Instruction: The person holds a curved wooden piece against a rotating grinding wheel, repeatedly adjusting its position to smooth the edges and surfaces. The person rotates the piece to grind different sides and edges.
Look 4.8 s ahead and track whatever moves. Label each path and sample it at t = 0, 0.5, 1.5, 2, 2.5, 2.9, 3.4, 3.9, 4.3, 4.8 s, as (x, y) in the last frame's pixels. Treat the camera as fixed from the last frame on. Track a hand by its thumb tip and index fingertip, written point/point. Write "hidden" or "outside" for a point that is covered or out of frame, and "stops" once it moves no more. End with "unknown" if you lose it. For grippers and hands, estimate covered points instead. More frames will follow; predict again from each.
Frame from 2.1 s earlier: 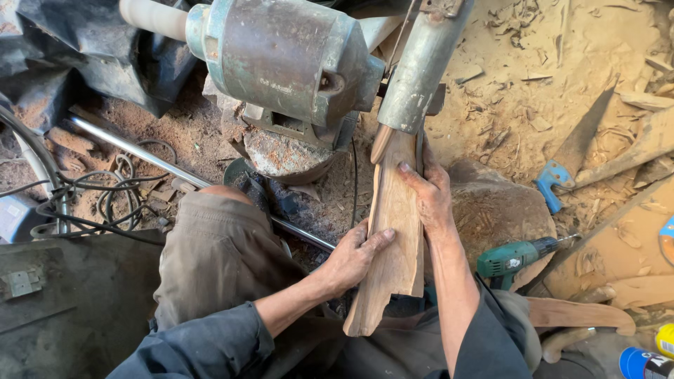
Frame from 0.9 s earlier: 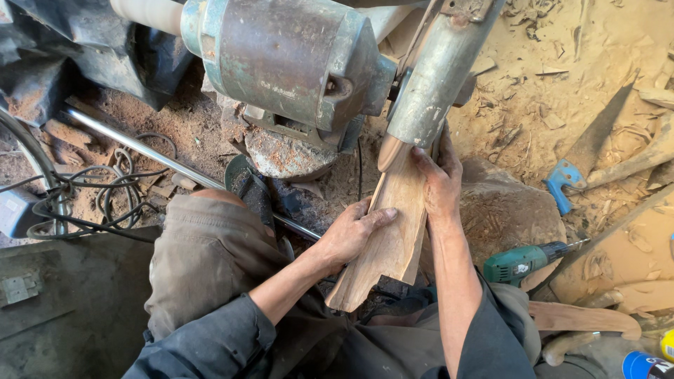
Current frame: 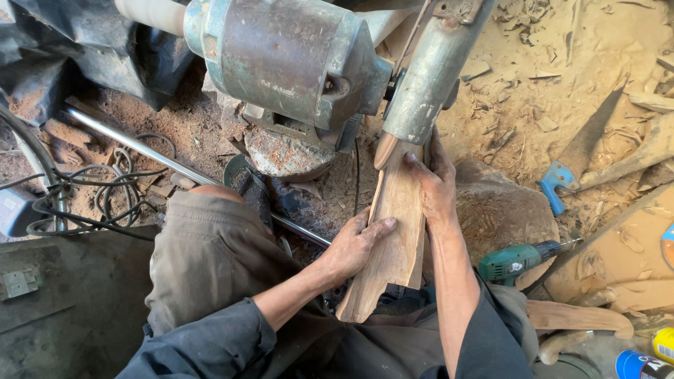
curved carved wooden piece: (401, 195) (402, 214) (422, 260) (418, 252) (418, 253) (414, 258) (425, 269) (418, 254) (418, 244) (424, 257)
left hand: (392, 220)/(390, 210) (399, 247)/(396, 231) (434, 312)/(433, 294) (426, 297)/(427, 283) (425, 294)/(425, 276) (428, 292)/(402, 250) (431, 288)/(433, 279) (423, 273)/(425, 268) (420, 260)/(424, 256) (433, 274)/(437, 264)
right hand: (410, 158)/(428, 126) (404, 175)/(418, 139) (410, 226)/(410, 180) (410, 209)/(409, 169) (406, 208)/(405, 164) (438, 195)/(436, 151) (407, 207)/(396, 192) (404, 192)/(398, 171) (410, 179)/(408, 158) (409, 195)/(401, 177)

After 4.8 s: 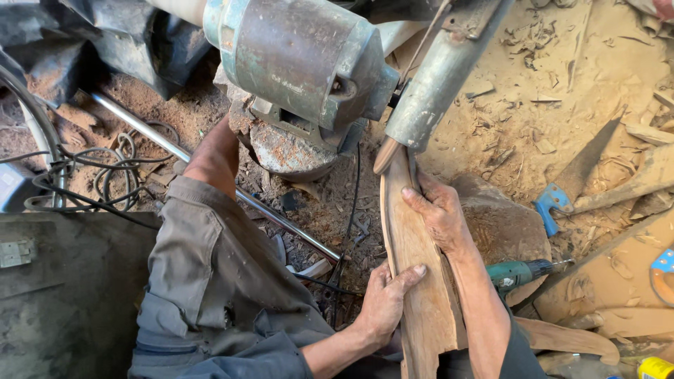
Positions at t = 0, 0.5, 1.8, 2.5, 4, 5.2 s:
curved carved wooden piece: (414, 253) (417, 272) (404, 246) (402, 219) (417, 273) (402, 236)
left hand: (420, 268)/(425, 261) (424, 291)/(427, 282) (406, 262)/(411, 258) (404, 235)/(407, 236) (425, 294)/(429, 285) (403, 255)/(409, 252)
right hand: (404, 192)/(398, 176) (397, 214)/(394, 182) (402, 184)/(403, 156) (413, 164)/(410, 151) (397, 217)/(392, 188) (403, 177)/(404, 159)

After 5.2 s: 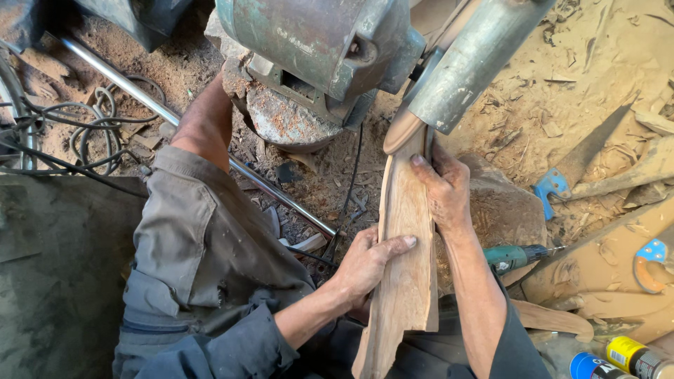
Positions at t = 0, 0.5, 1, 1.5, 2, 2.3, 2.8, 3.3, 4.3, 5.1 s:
curved carved wooden piece: (409, 221) (408, 199) (410, 183) (459, 178) (497, 202) (509, 223) (476, 228) (445, 238) (463, 214) (462, 131)
left hand: (410, 241)/(414, 238) (412, 213)/(413, 216) (412, 196)/(413, 201) (419, 245)/(406, 195) (439, 268)/(443, 222) (435, 268)/(438, 226) (429, 265)/(429, 258) (419, 262)/(438, 256) (428, 291)/(439, 263) (409, 207)/(409, 200)
right hand: (415, 158)/(416, 139) (430, 141)/(426, 132) (439, 140)/(433, 130) (500, 148)/(493, 124) (556, 209)/(495, 170) (576, 221)/(523, 181) (567, 228)/(504, 188) (501, 214)/(469, 196) (482, 222)/(474, 197) (450, 152)/(478, 109)

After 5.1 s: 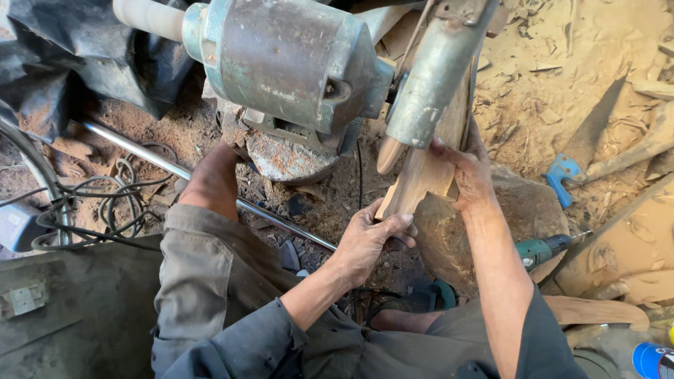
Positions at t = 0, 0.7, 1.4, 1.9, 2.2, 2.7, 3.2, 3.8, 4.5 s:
curved carved wooden piece: (444, 132) (435, 124) (433, 134) (432, 132) (429, 133) (426, 133) (427, 134) (423, 140) (421, 149)
left hand: (406, 215)/(408, 206) (398, 193)/(400, 188) (397, 193)/(400, 190) (396, 194)/(399, 185) (396, 196)/(399, 186) (394, 199)/(396, 194) (392, 207)/(394, 200) (389, 214)/(391, 208) (386, 226)/(389, 216)
right hand: (438, 152)/(458, 105) (434, 133)/(450, 92) (432, 135)/(447, 91) (430, 135)/(448, 91) (430, 136)/(447, 91) (425, 135)/(445, 99) (419, 142)/(442, 102) (417, 159)/(445, 114) (413, 165)/(439, 123)

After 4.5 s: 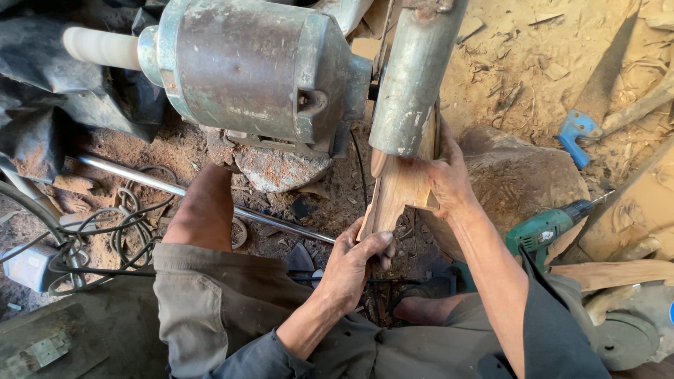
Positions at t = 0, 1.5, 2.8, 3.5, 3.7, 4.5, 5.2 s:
curved carved wooden piece: (415, 145) (409, 155) (401, 197) (441, 278) (433, 244) (405, 204) (404, 207)
left hand: (387, 235)/(390, 221) (381, 235)/(388, 231) (359, 303)/(369, 287) (376, 269)/(395, 262) (428, 294)/(427, 260) (396, 220)/(399, 210) (394, 218)/(398, 208)
right hand: (408, 163)/(431, 112) (414, 151)/(434, 102) (391, 204)/(407, 169) (436, 230)/(445, 219) (463, 219)/(468, 214) (429, 148)/(445, 105) (423, 148)/(439, 102)

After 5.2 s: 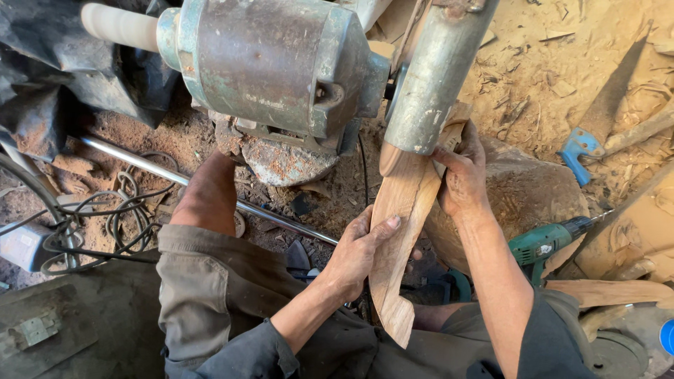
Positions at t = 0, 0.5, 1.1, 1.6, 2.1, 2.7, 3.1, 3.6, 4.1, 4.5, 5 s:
curved carved wooden piece: (406, 207) (404, 225) (515, 132) (444, 142) (433, 136) (428, 141) (424, 171) (456, 206) (484, 165) (464, 220) (463, 214)
left hand: (396, 217)/(401, 209) (393, 245)/(396, 232) (395, 247)/(364, 207) (407, 225)/(406, 221) (403, 205)/(404, 205) (396, 219)/(397, 219) (390, 255)/(387, 251) (416, 256)/(446, 271) (413, 267)/(396, 228) (424, 301)/(443, 277) (398, 255)/(387, 242)
right hand: (430, 150)/(449, 106) (438, 171)/(453, 142) (455, 191)/(470, 147) (440, 152)/(451, 110) (438, 133)/(448, 98) (424, 146)/(439, 111) (423, 177)/(441, 140) (448, 189)/(452, 154) (478, 180)/(491, 149) (473, 226)/(476, 199) (504, 191)/(509, 174)

